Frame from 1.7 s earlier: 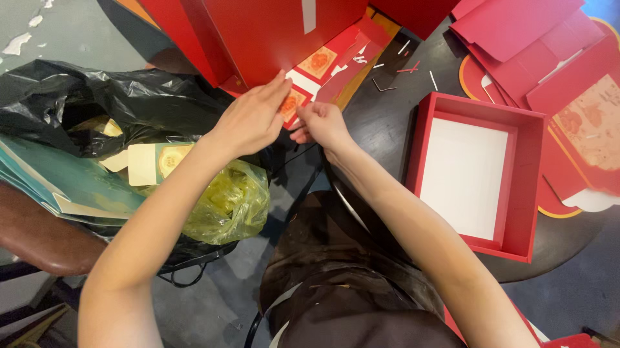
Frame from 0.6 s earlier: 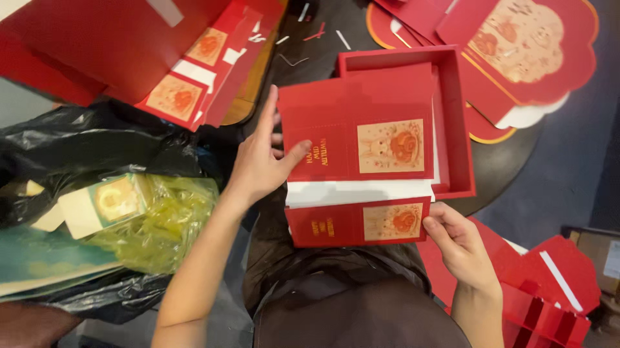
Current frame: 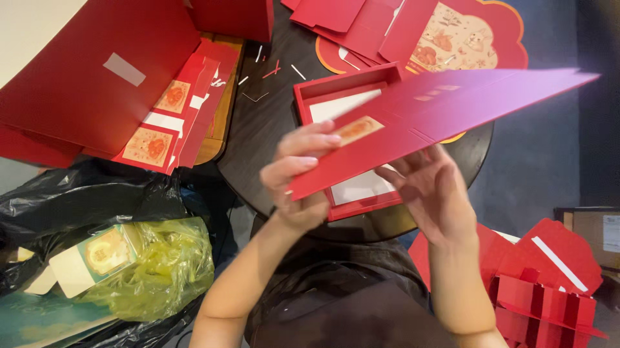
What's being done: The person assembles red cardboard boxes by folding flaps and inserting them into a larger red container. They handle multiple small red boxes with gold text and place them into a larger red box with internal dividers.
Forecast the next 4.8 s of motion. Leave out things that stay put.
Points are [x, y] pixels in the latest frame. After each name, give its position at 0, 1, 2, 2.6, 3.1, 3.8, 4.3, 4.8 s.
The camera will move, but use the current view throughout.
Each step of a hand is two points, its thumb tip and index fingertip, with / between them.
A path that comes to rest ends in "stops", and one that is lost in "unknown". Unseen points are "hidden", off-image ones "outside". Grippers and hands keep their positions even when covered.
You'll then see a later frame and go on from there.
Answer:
red printed cardboard divider insert: [417, 121] [407, 137] [421, 143] [373, 129] [394, 143] [369, 155] [360, 157] [353, 155]
left hand: [327, 179]/[308, 166] [388, 185]/[379, 135] [403, 178]/[408, 155] [412, 159]/[396, 118] [402, 178]/[399, 149] [366, 177]/[364, 172] [355, 170]/[355, 166] [351, 178]/[348, 173]
right hand: [445, 166]/[413, 124] [407, 186]/[399, 150] [446, 193]/[422, 154] [427, 187]/[411, 148] [457, 168]/[416, 143] [407, 178]/[401, 168] [394, 187]/[394, 179] [390, 182]/[393, 177]

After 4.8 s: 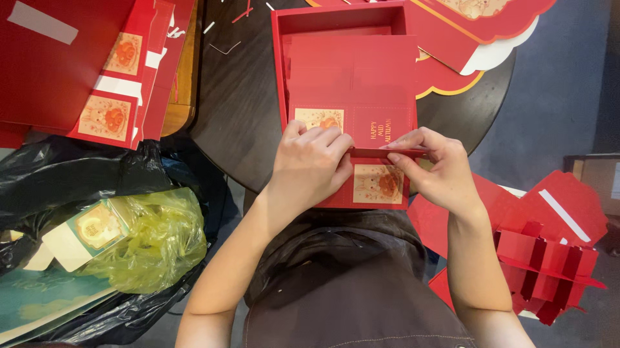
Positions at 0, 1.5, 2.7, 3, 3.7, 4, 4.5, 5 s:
red printed cardboard divider insert: [351, 126] [346, 120] [338, 119] [336, 118] [337, 115] stops
left hand: [347, 154]/[344, 148] [343, 157]/[340, 147] [326, 151]/[320, 142] [326, 149]/[319, 138] [324, 145]/[319, 139] [322, 143]/[316, 135] [325, 143]/[319, 134] [336, 150]/[339, 133]
right hand: [394, 156]/[396, 151] [358, 157]/[362, 153] [362, 166]/[340, 148] [358, 162]/[341, 147] [355, 163]/[341, 145] [354, 161]/[340, 145] [356, 157]/[342, 144] [356, 156]/[344, 143]

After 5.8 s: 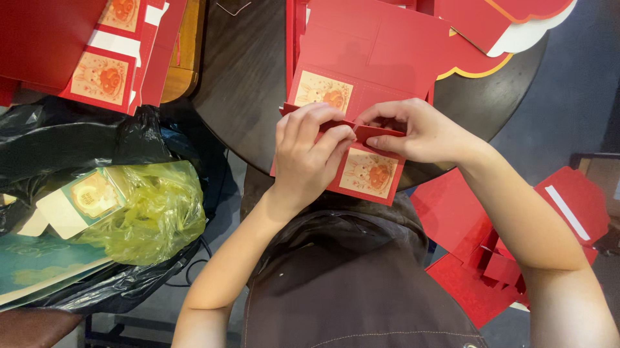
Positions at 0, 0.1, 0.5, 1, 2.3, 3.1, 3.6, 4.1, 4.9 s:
red printed cardboard divider insert: [356, 99] [355, 97] [354, 97] [355, 102] [358, 118] [386, 108] [377, 129] [381, 124] [400, 126]
left hand: [350, 139]/[348, 130] [348, 142]/[347, 134] [346, 145]/[345, 140] [267, 88]/[268, 70] [354, 114]/[359, 6] [378, 100]/outside [391, 55]/[400, 20] [393, 71]/[419, 26] [402, 145]/[445, 24]
right hand: [372, 144]/[358, 131] [372, 144]/[358, 129] [370, 142]/[359, 134] [372, 145]/[357, 129] [433, 97]/[509, 39] [431, 92]/[431, 57] [430, 99]/[413, 81] [434, 98]/[432, 70] [459, 115]/[440, 66]

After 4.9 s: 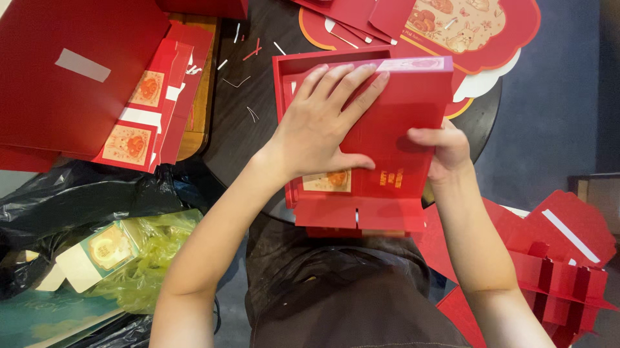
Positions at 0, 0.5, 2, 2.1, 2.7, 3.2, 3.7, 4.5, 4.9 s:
red printed cardboard divider insert: [368, 150] [372, 160] [410, 151] [410, 150] [420, 136] [377, 134] [356, 142] [352, 146] [351, 147]
left hand: [372, 165]/[381, 72] [373, 154]/[374, 80] [373, 128]/[381, 106] [372, 130]/[386, 103] [376, 156]/[393, 119] [338, 96]/[344, 81] [342, 97]/[339, 84] [336, 100]/[323, 81] [332, 94]/[329, 77]
right hand: [415, 136]/[395, 98] [403, 135]/[399, 94] [387, 135]/[381, 117] [386, 137]/[379, 119] [395, 136]/[382, 119] [460, 87]/[438, 59] [387, 86]/[391, 72] [379, 81]/[384, 67] [379, 82]/[382, 69]

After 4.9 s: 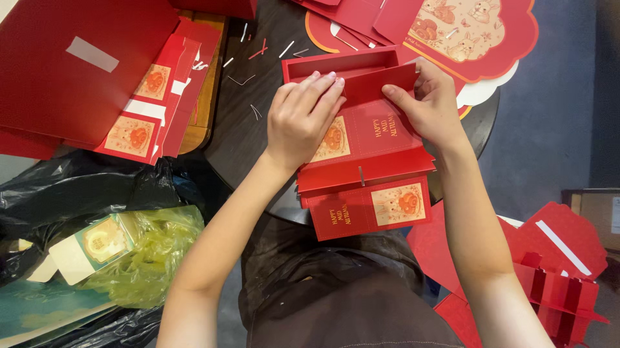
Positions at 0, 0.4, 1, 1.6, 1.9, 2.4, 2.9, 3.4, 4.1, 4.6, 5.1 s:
red printed cardboard divider insert: [356, 150] [356, 151] [355, 146] [347, 161] [338, 164] [345, 159] [344, 133] [342, 112] [330, 112] stops
left hand: [341, 98]/[338, 80] [346, 104]/[336, 98] [272, 77]/[277, 62] [300, 126]/[294, 126] [304, 130]/[300, 129] [330, 124]/[330, 120] [327, 94]/[325, 86] [331, 79]/[327, 70] [311, 96]/[319, 76] [312, 90]/[325, 69] [307, 88]/[325, 64]
right hand: [386, 88]/[389, 75] [386, 89]/[390, 78] [398, 89]/[405, 76] [395, 115]/[392, 99] [397, 138]/[410, 99] [366, 188]/[364, 167] [376, 151]/[374, 138] [387, 127]/[377, 122] [354, 133]/[352, 115] [351, 139]/[350, 120] [347, 133]/[345, 118]

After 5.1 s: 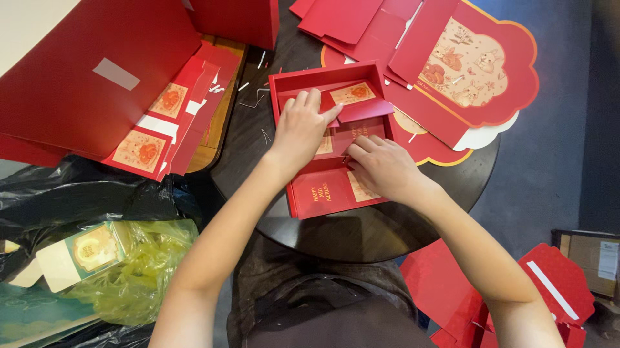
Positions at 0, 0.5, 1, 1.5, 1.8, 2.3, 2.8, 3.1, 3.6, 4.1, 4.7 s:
left hand: [319, 123]/[338, 103] [318, 124]/[330, 112] [294, 125]/[292, 120] [295, 136]/[287, 139] [294, 133]/[292, 134] [302, 127]/[306, 120] [331, 120]/[325, 113] [328, 117]/[326, 112] [365, 115]/[358, 110] [366, 114]/[358, 113] [275, 108]/[269, 95]
right hand: [353, 168]/[352, 154] [347, 166]/[356, 156] [348, 168]/[358, 158] [349, 169]/[353, 154] [346, 170]/[353, 161] [344, 164]/[352, 156] [345, 163]/[352, 154] [343, 159]/[352, 152] [362, 155]/[365, 135] [400, 149]/[408, 123] [362, 121]/[362, 102]

